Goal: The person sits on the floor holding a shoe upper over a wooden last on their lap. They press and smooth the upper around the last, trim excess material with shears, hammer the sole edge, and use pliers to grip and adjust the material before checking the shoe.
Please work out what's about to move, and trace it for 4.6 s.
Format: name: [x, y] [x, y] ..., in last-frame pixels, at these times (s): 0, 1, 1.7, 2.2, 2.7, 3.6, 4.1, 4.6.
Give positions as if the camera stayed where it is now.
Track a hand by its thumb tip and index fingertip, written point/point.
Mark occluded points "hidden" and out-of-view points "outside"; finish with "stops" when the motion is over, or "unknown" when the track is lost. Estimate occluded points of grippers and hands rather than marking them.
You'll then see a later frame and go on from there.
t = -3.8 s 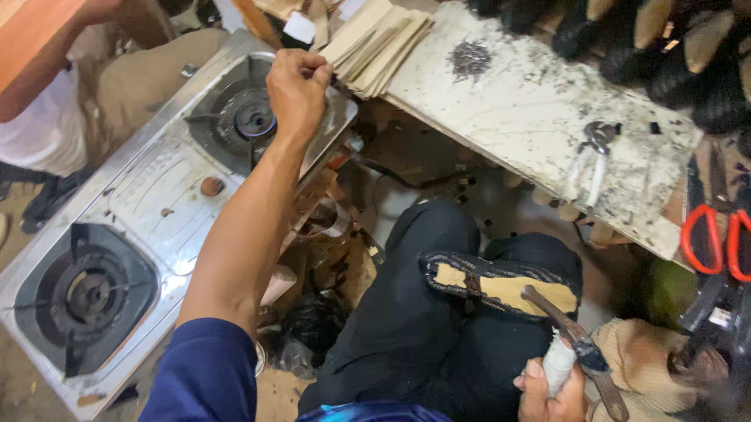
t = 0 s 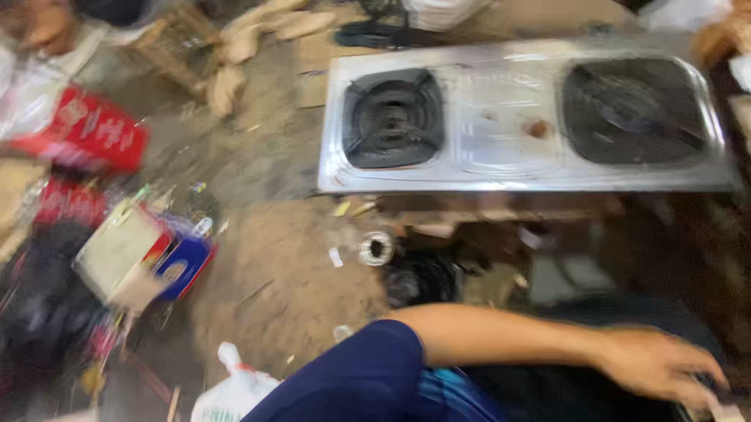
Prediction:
left hand: [717, 409]/[744, 393] outside outside outside/[658, 412] [663, 419]/[661, 414] outside/[660, 403] outside [611, 420]/[628, 413]

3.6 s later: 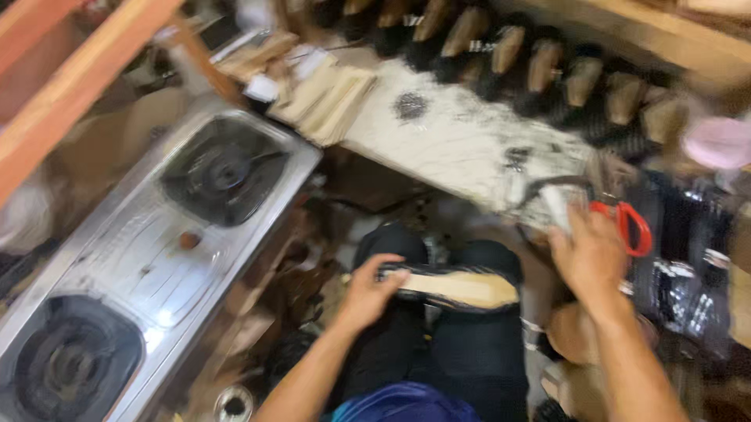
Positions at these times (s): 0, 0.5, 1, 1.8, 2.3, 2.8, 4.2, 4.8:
hammer with white wrapped handle: [556, 205] [561, 234] stops
black strapped shoe on a last: [452, 287] [502, 285] outside outside hidden hidden hidden hidden
wooden shoe last: hidden outside outside outside outside [441, 234] [323, 263] [422, 328]
left hand: [402, 276]/[399, 262] [448, 303]/[463, 311] [406, 291]/[409, 276] [428, 295]/[427, 290] [430, 313]/[432, 302] [454, 281]/[448, 261] [295, 305]/[276, 294] [403, 344]/[408, 291]
right hand: [551, 228]/[570, 206] [480, 340]/[494, 304] outside outside outside [472, 292]/[494, 255] [393, 343]/[397, 301] [431, 360]/[427, 307]

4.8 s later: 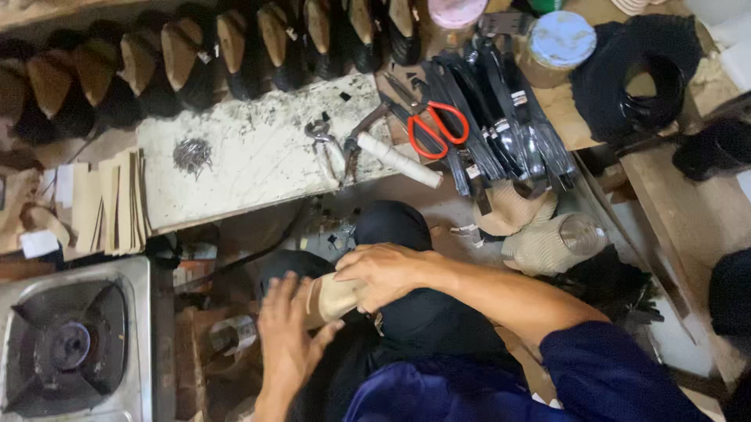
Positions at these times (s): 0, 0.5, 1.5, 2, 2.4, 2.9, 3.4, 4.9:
wooden shoe last: [336, 297] [355, 291] [355, 292] [359, 272] [342, 246] [342, 246] [307, 265] [360, 280]
black woven shoe upper: [634, 73] [634, 73] [646, 74] [466, 161] [315, 233] [252, 282] [281, 275] [332, 292]
left hand: [334, 321]/[300, 279] [332, 325]/[309, 285] [337, 329]/[305, 289] [345, 310]/[314, 270] [295, 271]/[297, 241] [223, 306]/[234, 290] [267, 272]/[277, 262] [289, 307]/[289, 313]
right hand: [366, 314]/[335, 275] [390, 286]/[381, 255] [602, 145]/[626, 139] [581, 138]/[600, 124] [422, 251]/[404, 241] [329, 248]/[315, 237] [327, 255]/[313, 242] [415, 266]/[405, 245]

